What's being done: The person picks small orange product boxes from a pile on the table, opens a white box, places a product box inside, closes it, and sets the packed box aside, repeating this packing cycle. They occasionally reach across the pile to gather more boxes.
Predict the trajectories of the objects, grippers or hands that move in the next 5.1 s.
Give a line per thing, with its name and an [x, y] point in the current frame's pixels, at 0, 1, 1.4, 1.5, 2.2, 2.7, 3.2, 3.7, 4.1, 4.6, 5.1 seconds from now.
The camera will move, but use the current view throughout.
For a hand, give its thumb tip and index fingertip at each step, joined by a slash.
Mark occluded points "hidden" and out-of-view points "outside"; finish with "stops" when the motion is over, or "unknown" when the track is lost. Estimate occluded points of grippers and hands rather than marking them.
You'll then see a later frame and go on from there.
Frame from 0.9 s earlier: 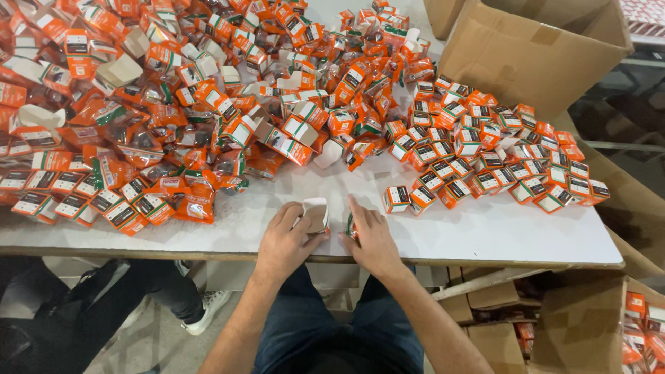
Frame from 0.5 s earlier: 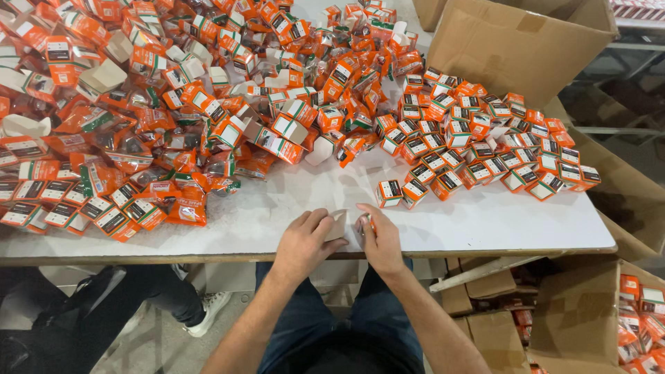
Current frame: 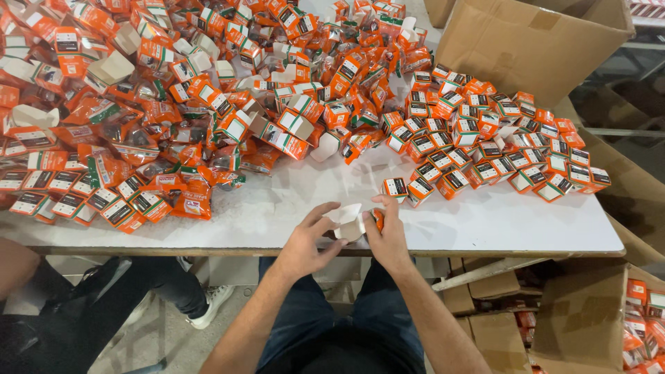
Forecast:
orange plastic product packet: [378, 219] [353, 226] [361, 218] [356, 220] [352, 232] [352, 233] hidden hidden hidden hidden hidden
left hand: [345, 244]/[335, 229] [351, 246]/[342, 208] [352, 245]/[343, 206] [352, 245]/[341, 206] [353, 249]/[346, 213] [352, 249]/[348, 222] [347, 251]/[352, 230] [345, 246]/[351, 229] [342, 242]/[337, 221] [341, 243]/[339, 222] [338, 247]/[343, 236]
right hand: [366, 214]/[375, 198] [376, 246]/[370, 220] [372, 247]/[359, 223] [372, 250]/[354, 231] [365, 243]/[349, 218] [362, 234]/[357, 223] [362, 243]/[363, 219] [361, 234]/[364, 216] [356, 242]/[352, 225] [354, 237]/[354, 230] [358, 245]/[352, 233]

